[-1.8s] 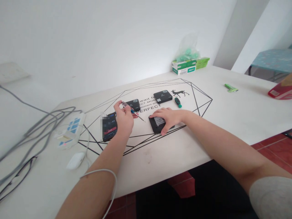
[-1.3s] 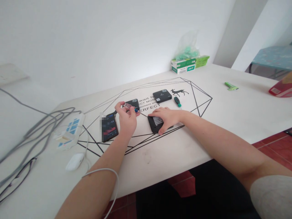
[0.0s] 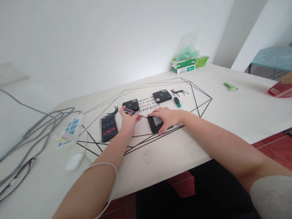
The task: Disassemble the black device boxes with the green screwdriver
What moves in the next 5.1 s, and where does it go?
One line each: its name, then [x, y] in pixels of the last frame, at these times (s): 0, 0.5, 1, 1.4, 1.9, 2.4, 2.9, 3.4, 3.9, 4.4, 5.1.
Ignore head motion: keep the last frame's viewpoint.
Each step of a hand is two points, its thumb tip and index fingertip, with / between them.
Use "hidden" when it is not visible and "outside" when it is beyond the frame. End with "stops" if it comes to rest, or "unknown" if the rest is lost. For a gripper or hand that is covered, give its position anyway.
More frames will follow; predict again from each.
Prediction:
left hand: [139, 113]/[126, 107] [140, 114]/[127, 107] [145, 117]/[135, 106] [144, 117]/[134, 107] [143, 118]/[135, 108] [144, 119]/[135, 109] [145, 119]/[137, 108] [145, 119]/[136, 109] stops

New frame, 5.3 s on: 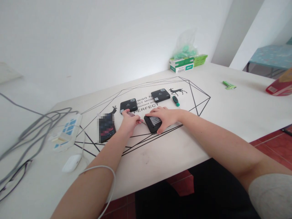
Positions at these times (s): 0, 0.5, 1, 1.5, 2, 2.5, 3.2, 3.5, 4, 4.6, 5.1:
small screwdriver with red and blue handle: [134, 116] [135, 116] [135, 116] [135, 116] [136, 120] [136, 138] stops
black device cover with label and metal plate: [156, 122] [156, 122] [155, 122] [156, 122] [155, 122] [153, 122] [157, 117] [160, 113] [156, 127] [164, 134] [164, 134]
black device box shell: [154, 131] [154, 131] [154, 131] [154, 131] [154, 131] [152, 129] [159, 127] [158, 125] [149, 118] [153, 116] [150, 119]
left hand: [142, 117]/[130, 110] [143, 118]/[132, 110] [143, 118]/[132, 110] [143, 119]/[133, 110] [140, 121]/[133, 109] [140, 124]/[140, 114] [156, 134]/[151, 113] [155, 130]/[150, 115] [149, 125]/[142, 110] [149, 122]/[146, 114] [148, 120]/[145, 115]
right hand: [158, 135]/[145, 116] [158, 136]/[146, 116] [159, 136]/[145, 117] [159, 135]/[145, 117] [157, 136]/[145, 117] [154, 134]/[142, 119] [154, 128]/[149, 113] [155, 112]/[146, 107] [162, 124]/[155, 115] [168, 127]/[170, 120] [149, 118]/[145, 119]

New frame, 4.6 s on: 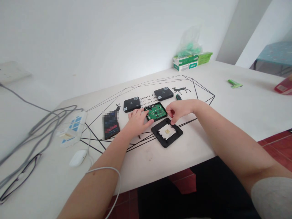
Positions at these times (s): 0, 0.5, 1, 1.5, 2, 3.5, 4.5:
green and black screwdriver: [178, 97] [178, 97] [178, 97] hidden hidden [163, 93] [152, 106]
green circuit board: [156, 112] [151, 114] [157, 115] [153, 112] [159, 107] [168, 105] [168, 105]
left hand: [152, 120]/[149, 112] [151, 118]/[148, 113] [152, 120]/[147, 113] [147, 113]/[146, 111] [153, 118]/[150, 104] [164, 136]/[162, 124] [161, 134]/[159, 127]
right hand: [172, 125]/[174, 118] [152, 116]/[148, 117] [151, 116]/[149, 116] [148, 109]/[148, 109] [162, 100]/[163, 97] [163, 95]/[162, 84] [151, 110]/[148, 98]

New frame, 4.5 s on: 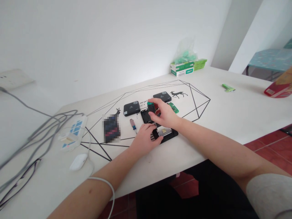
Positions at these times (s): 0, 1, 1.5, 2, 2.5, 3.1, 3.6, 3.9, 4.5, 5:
right hand: [151, 113]/[147, 102] [154, 105]/[148, 104] [152, 111]/[156, 104] [160, 104]/[153, 103] [151, 111]/[157, 104] [162, 103]/[153, 105] [152, 110]/[156, 102] [158, 109]/[150, 102] [150, 115]/[150, 105] [161, 107]/[149, 104]

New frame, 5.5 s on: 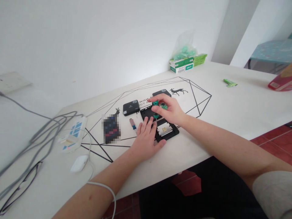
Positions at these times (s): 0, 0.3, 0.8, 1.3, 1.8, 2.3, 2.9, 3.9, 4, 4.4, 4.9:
green and black screwdriver: [156, 109] [157, 109] [154, 109] [157, 108] [155, 107] [158, 103] [157, 105] [155, 112] [155, 112] [154, 114] [155, 116]
left hand: [164, 138]/[157, 124] [165, 139]/[156, 123] [165, 139]/[157, 123] [164, 140]/[151, 120] [159, 133]/[157, 127] [151, 127]/[152, 129] [155, 129]/[155, 124] [161, 138]/[159, 126] [161, 137]/[159, 126] [158, 133]/[159, 127] [158, 133]/[159, 128]
right hand: [155, 105]/[151, 102] [155, 106]/[153, 99] [157, 103]/[153, 101] [156, 106]/[155, 99] [151, 110]/[150, 99] [153, 105]/[156, 94] [153, 107]/[154, 97] [152, 115]/[150, 105] [152, 116]/[150, 106] [150, 119]/[148, 108] [152, 113]/[149, 110]

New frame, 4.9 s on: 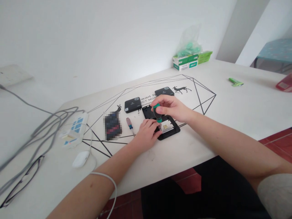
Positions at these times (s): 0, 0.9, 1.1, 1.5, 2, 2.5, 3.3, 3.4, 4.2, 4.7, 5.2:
left hand: [160, 131]/[161, 126] [161, 131]/[163, 130] [161, 131]/[162, 130] [159, 131]/[160, 127] [159, 131]/[160, 128] [159, 131]/[159, 121] stops
right hand: [156, 111]/[152, 107] [157, 112]/[158, 107] [157, 107]/[159, 105] [157, 106]/[155, 103] [158, 100]/[155, 104] [159, 103]/[155, 104] [158, 103]/[154, 102] [156, 108]/[156, 104] [159, 99]/[155, 102] [157, 102]/[158, 99] [158, 101]/[152, 100]

